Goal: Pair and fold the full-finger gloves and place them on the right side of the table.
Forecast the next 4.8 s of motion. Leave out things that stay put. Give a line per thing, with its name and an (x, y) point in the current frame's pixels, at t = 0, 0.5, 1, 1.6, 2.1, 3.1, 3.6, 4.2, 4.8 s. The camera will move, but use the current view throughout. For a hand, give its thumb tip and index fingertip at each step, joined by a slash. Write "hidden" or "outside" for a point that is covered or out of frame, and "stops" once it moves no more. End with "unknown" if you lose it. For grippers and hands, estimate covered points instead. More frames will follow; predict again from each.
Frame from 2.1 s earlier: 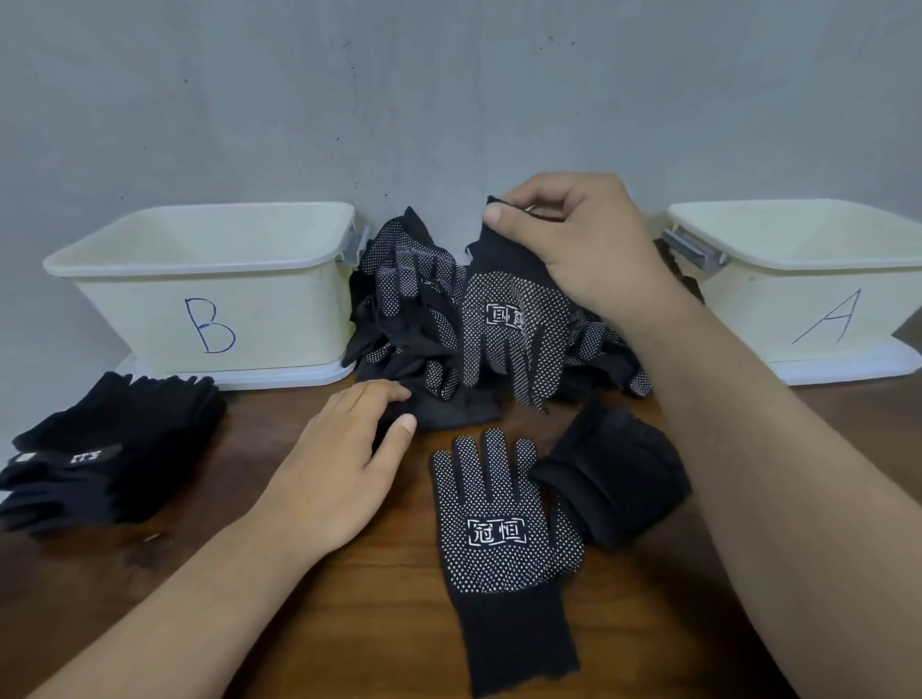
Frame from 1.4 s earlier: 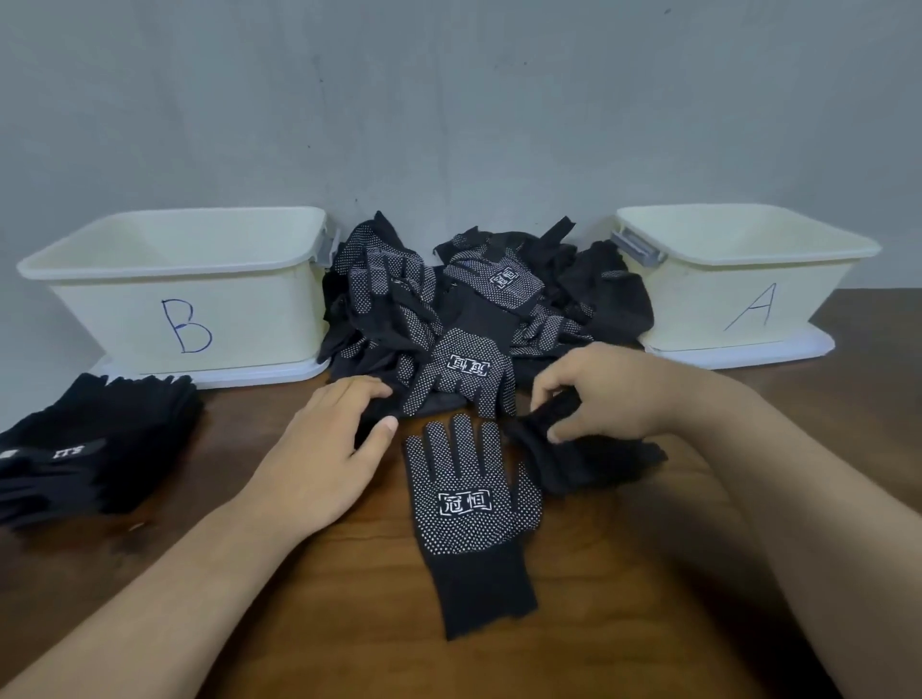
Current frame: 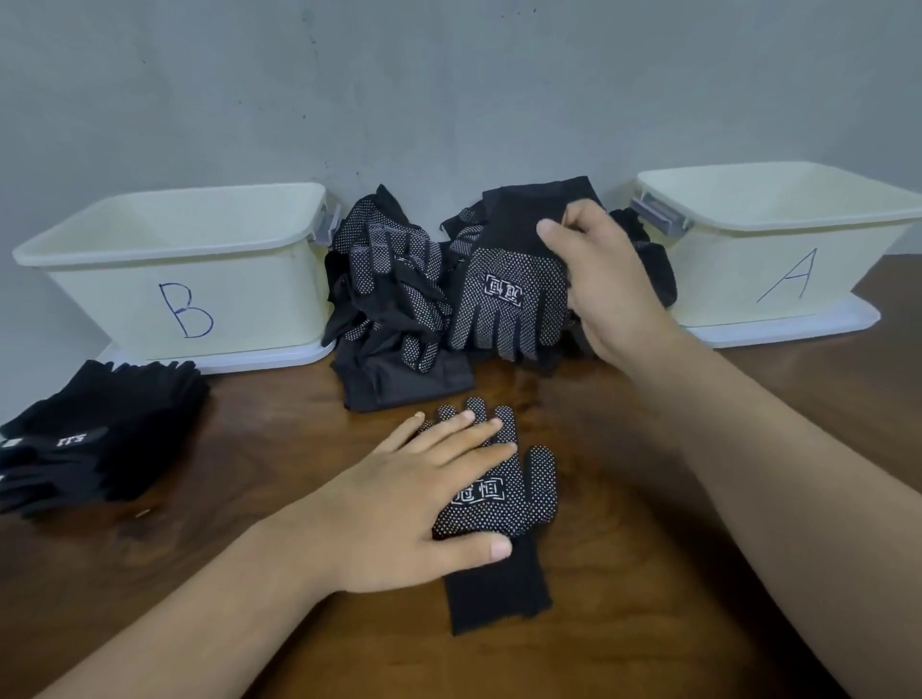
black dotted glove: (497, 516) (541, 528) stops
black dotted glove: (509, 281) (522, 298) (532, 358) (534, 498) (534, 498) (534, 471) (550, 495) stops
left hand: (509, 541)/(521, 435) (447, 405)/(465, 404) (413, 374)/(391, 409) (471, 488)/(473, 474) (472, 478)/(483, 435) (487, 507)/(494, 504) (502, 510)/(495, 529) (533, 541)/(560, 495) (528, 517)/(536, 453)
right hand: (533, 223)/(553, 247) (557, 246)/(568, 255) (559, 314)/(565, 328) (603, 444)/(598, 447) (582, 446)/(577, 441) (582, 533)/(598, 536) (565, 550)/(572, 558) (595, 528)/(610, 522) (582, 453)/(596, 449)

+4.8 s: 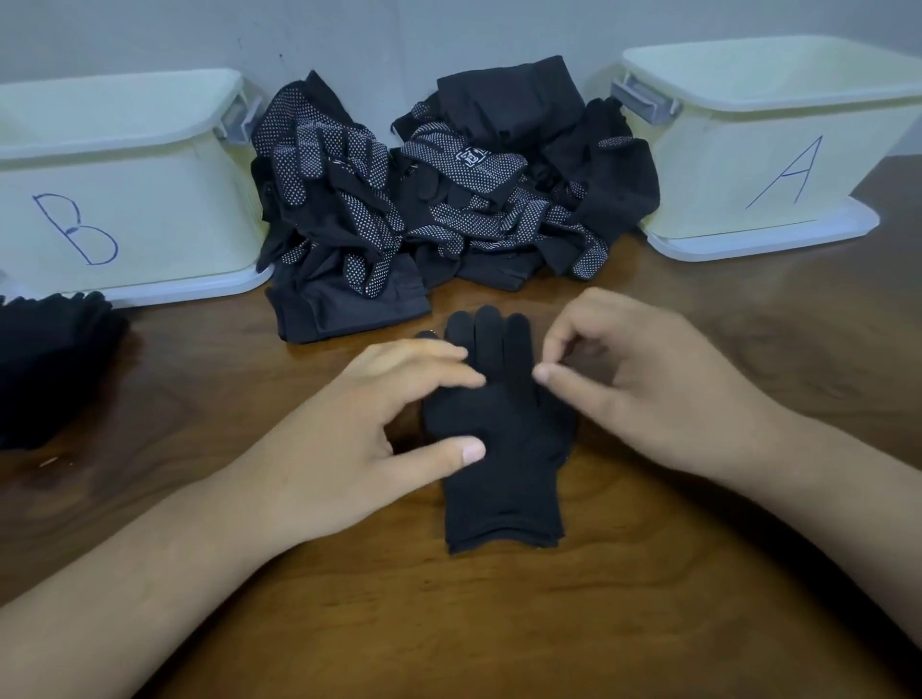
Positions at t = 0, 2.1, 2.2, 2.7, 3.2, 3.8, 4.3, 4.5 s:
black dotted glove: (497, 440) (479, 431) (482, 427) (503, 423) (495, 413) (500, 416) (522, 382) (535, 398)
black dotted glove: (497, 425) (476, 411) (479, 408) (505, 417) (495, 405) (502, 408) (526, 380) (540, 396)
left hand: (476, 447)/(489, 378) (465, 464)/(474, 448) (469, 445)/(478, 434) (485, 421)/(493, 399) (457, 416)/(445, 345) (468, 445)/(471, 421) (448, 344)/(479, 292) (463, 370)/(499, 350)
right hand: (543, 377)/(558, 371) (492, 490)/(496, 465) (544, 616)/(519, 504) (528, 427)/(582, 445) (522, 396)/(580, 401) (504, 441)/(496, 407) (541, 341)/(535, 332) (540, 343)/(530, 316)

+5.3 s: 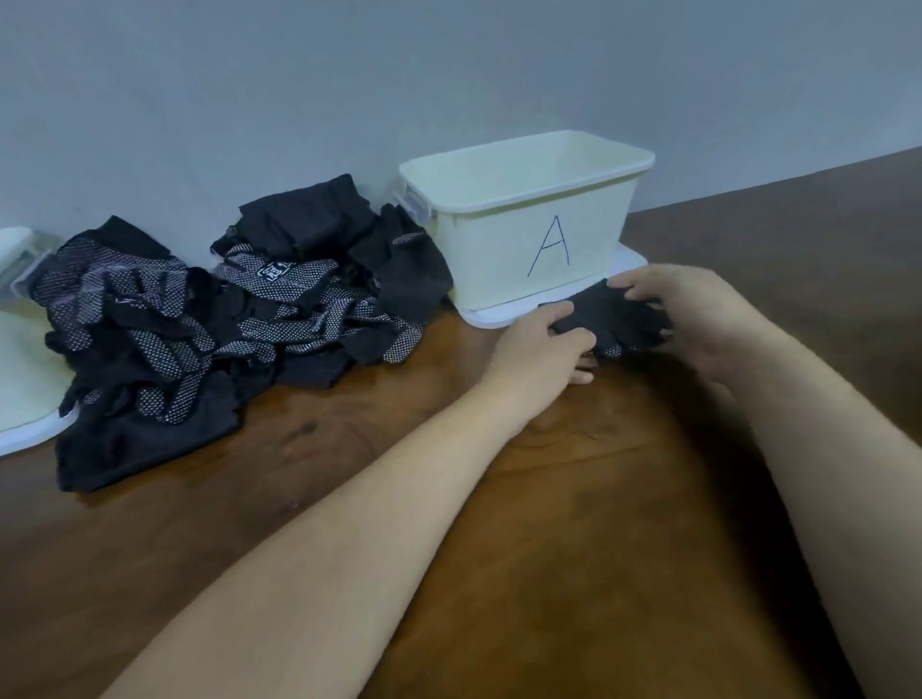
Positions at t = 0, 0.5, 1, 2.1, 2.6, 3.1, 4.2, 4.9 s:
black dotted glove: (612, 320) (636, 308) (615, 307) (629, 307) stops
black dotted glove: (612, 317) (636, 305) (615, 305) (628, 305) stops
black dotted glove: (108, 271) (108, 271) (108, 271) (108, 271) (108, 271) (209, 299) (297, 399) (204, 493)
left hand: (588, 333)/(568, 301) (604, 311)/(600, 280) (555, 344)/(588, 306) (204, 451)/(223, 410) (199, 441)/(212, 396) (175, 445)/(196, 399) (259, 471)/(268, 420) (272, 498)/(288, 501)
right hand: (628, 300)/(606, 287) (674, 285)/(660, 269) (603, 309)/(598, 303) (280, 371)/(266, 343) (187, 310)/(156, 275) (226, 304)/(214, 258) (347, 404)/(329, 346) (338, 400)/(329, 392)

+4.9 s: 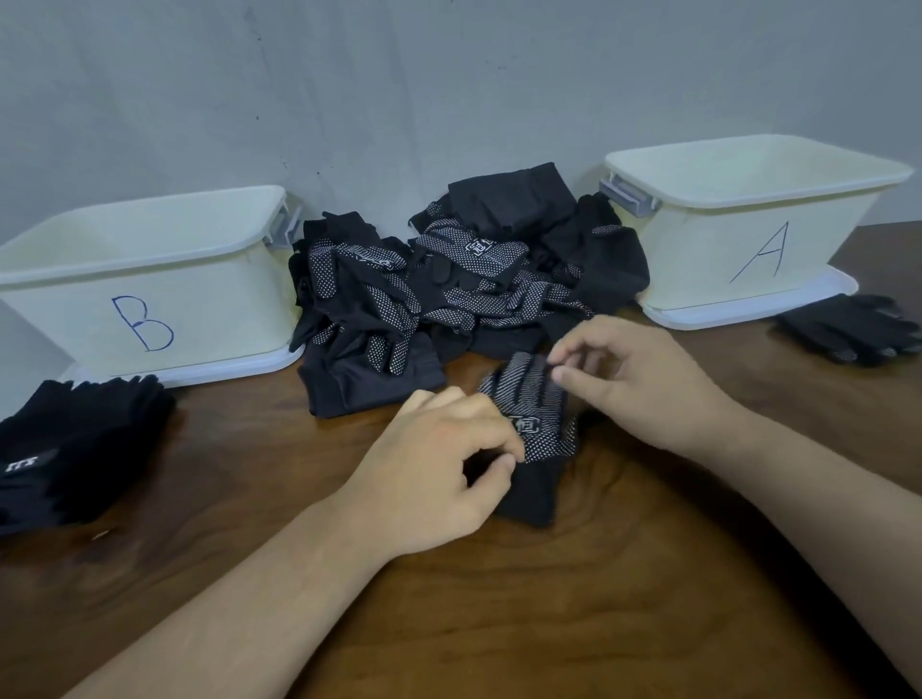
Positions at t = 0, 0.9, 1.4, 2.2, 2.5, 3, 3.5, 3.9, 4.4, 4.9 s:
black dotted glove: (526, 432) (508, 505) stops
black dotted glove: (550, 303) (550, 303) (550, 303) (550, 303) (550, 303) (550, 303) (550, 303) (558, 297) (569, 288) (559, 314)
left hand: (509, 453)/(519, 460) (530, 460)/(518, 384) (543, 465)/(526, 386) (578, 505)/(541, 394) (574, 502)/(542, 402) (549, 439)/(525, 363) (454, 397)/(448, 366) stops
right hand: (557, 375)/(555, 366) (572, 448)/(539, 429) (562, 391)/(548, 395) (552, 403)/(544, 392) (554, 397)/(545, 392) (598, 342)/(587, 336) (552, 366)/(542, 329) (504, 316)/(488, 287) (567, 244)/(556, 246) (609, 207)/(587, 211)

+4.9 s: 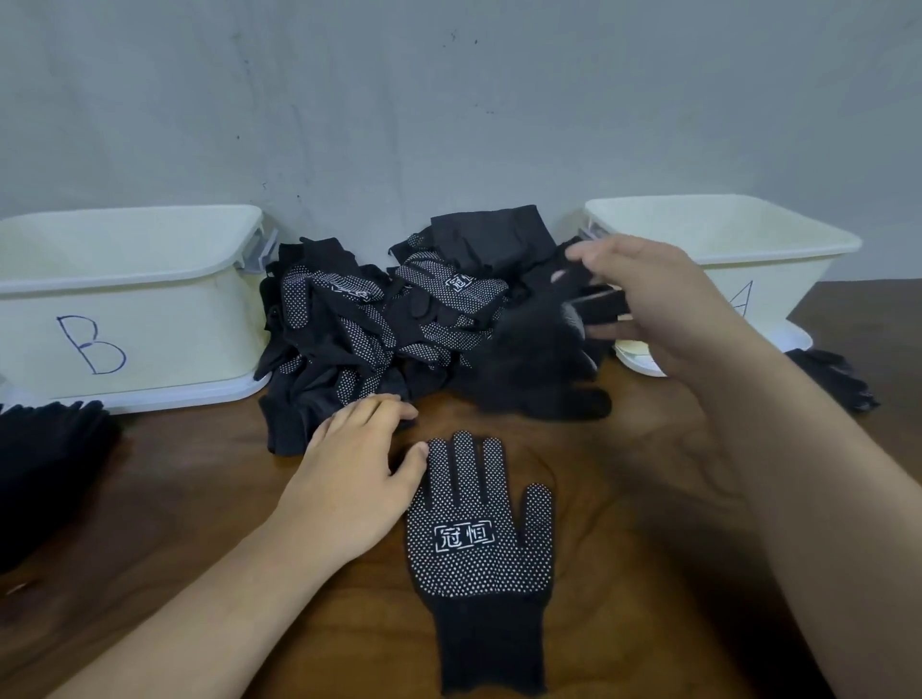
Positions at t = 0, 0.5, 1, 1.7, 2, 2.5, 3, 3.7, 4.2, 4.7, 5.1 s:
black dotted glove: (536, 357) (522, 428) (550, 393) (426, 401) (421, 397) (436, 356) (436, 361) (476, 323) (473, 389) (468, 509) (488, 531)
left hand: (423, 436)/(418, 403) (424, 441)/(429, 421) (490, 508)/(489, 457) (399, 314)/(392, 357) (370, 296)/(376, 341) (388, 300)/(393, 346) (351, 284)/(363, 329) (375, 374)/(372, 425) (393, 393)/(385, 407) (396, 420)/(372, 463) (419, 547)/(401, 539)
right hand: (589, 258)/(567, 260) (484, 430)/(476, 408) (501, 350)/(502, 349) (434, 308)/(391, 315) (430, 288)/(440, 350) (447, 268)/(483, 324) (452, 267)/(476, 311) (493, 234)/(513, 272) (496, 329)/(488, 363) (513, 539)/(497, 537) (509, 633)/(464, 557)

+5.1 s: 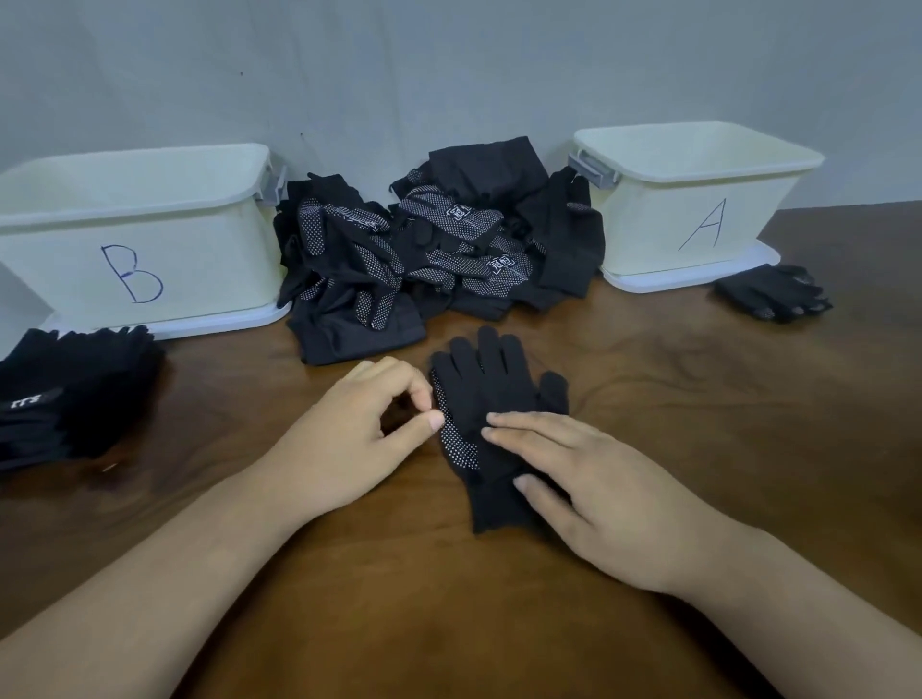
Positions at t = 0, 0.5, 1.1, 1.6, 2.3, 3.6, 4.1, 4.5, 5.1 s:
black dotted glove: (497, 404) (491, 396) (493, 407) (495, 406) (503, 436) (502, 432) (503, 445) stops
left hand: (442, 418)/(425, 414) (453, 440)/(445, 380) (451, 438)/(453, 385) (450, 436)/(461, 436) (475, 450)/(467, 450) (459, 463)/(485, 445) (474, 436)/(487, 438) (501, 470)/(500, 382) (466, 453)/(487, 445)
right hand: (517, 472)/(479, 423) (518, 448)/(485, 411) (505, 471)/(481, 434) (505, 459)/(478, 428) (565, 407)/(557, 403) (543, 492)/(550, 488) (529, 471)/(537, 481) (511, 485)/(493, 411) (543, 453)/(535, 449)

